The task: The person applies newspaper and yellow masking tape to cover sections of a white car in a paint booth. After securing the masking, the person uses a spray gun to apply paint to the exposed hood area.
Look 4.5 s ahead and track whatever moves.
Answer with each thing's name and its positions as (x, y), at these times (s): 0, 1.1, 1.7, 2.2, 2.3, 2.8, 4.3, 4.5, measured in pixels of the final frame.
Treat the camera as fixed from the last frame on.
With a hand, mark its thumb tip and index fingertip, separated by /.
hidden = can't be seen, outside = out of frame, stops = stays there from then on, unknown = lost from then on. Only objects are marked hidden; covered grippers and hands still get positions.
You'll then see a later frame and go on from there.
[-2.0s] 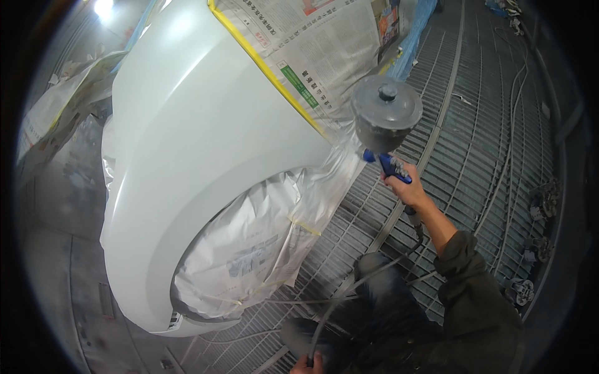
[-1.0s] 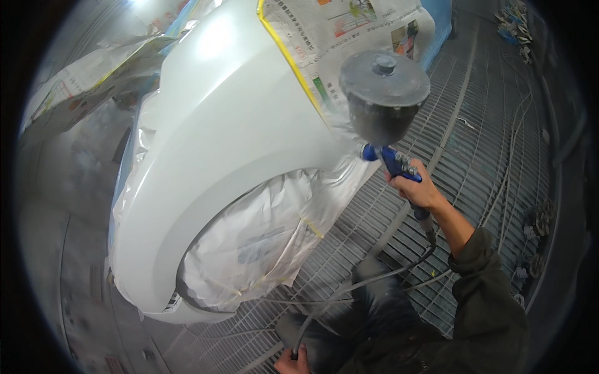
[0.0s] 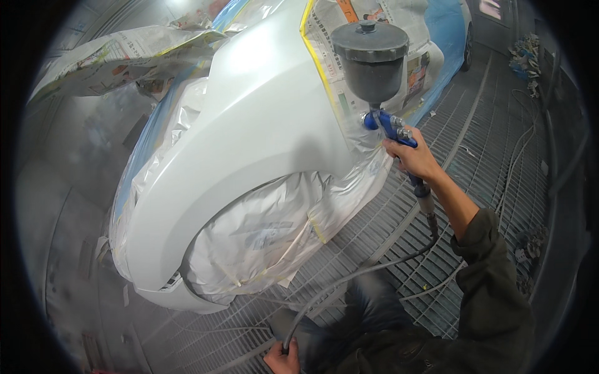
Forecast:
blue spray gun with gray paint cup: (377, 110) (351, 34) (226, 45) outside outside outside (82, 195) (79, 211)
gray air hose: (348, 278) (333, 277) (350, 327) (373, 239) (380, 253) (388, 209) outside outside
left hand: (292, 340)/(286, 342) (270, 359)/(269, 367) outside outside outside (240, 365)/outside unknown
right hand: (385, 144)/(385, 140) (364, 68)/(372, 69) (239, 60)/(247, 61) outside outside outside (79, 212)/(91, 214) (78, 225)/(87, 226)

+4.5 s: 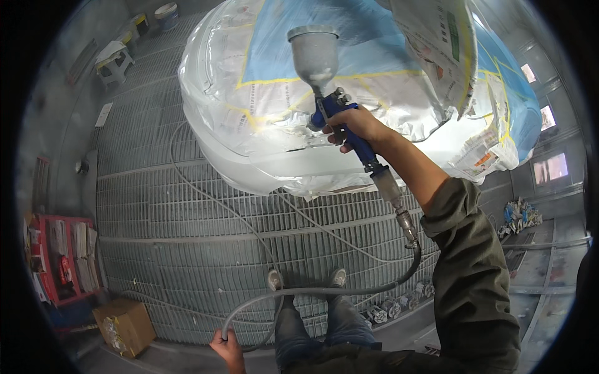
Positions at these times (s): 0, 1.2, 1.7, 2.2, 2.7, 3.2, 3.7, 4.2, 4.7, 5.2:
blue spray gun with gray paint cup: (323, 101) (437, 139) (289, 196) (395, 203) (409, 213) (282, 235) (398, 246) (359, 265) (471, 265) (499, 257)
gray air hose: (314, 291) (355, 272) (280, 287) (293, 277) (288, 274) (276, 289) (284, 297) (271, 319) (318, 310) (348, 299)
left hand: (228, 329)/(229, 339) (278, 307)/(271, 317) (222, 315)/(220, 318) (240, 308)/(231, 315) (262, 300)/(253, 293) (250, 313)/(241, 317) (249, 321)/(245, 326) (216, 324)/(214, 332) (253, 314)/(248, 318) (299, 326)/(291, 331)
right hand: (329, 123)/(325, 125) (436, 163)/(443, 146) (302, 224)/(301, 193) (382, 215)/(384, 210) (393, 225)/(395, 221) (298, 255)/(291, 226) (383, 258)/(383, 253) (345, 283)/(342, 275) (456, 283)/(452, 278) (490, 268)/(485, 267)

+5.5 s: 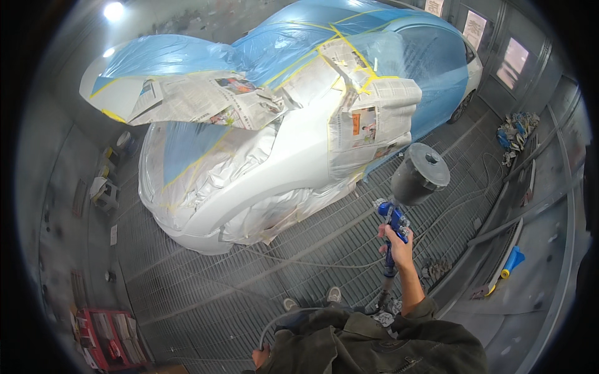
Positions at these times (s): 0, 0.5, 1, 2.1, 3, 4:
blue spray gun with gray paint cup: (395, 205) (401, 201) (418, 200) (422, 208) (400, 214) (343, 224)
gray air hose: (301, 310) (291, 305) (297, 300) (305, 299) (300, 300) (279, 312)
left hand: (266, 342)/(265, 351) (267, 332)/(267, 343) (267, 328)/(269, 337) (276, 330)/(276, 335) (269, 329)/(268, 337) (261, 337)/(261, 340)
right hand: (388, 225)/(383, 225) (392, 220)/(387, 222) (405, 220)/(401, 218) (410, 226)/(407, 225) (391, 232)/(388, 230) (337, 247)/(337, 245)

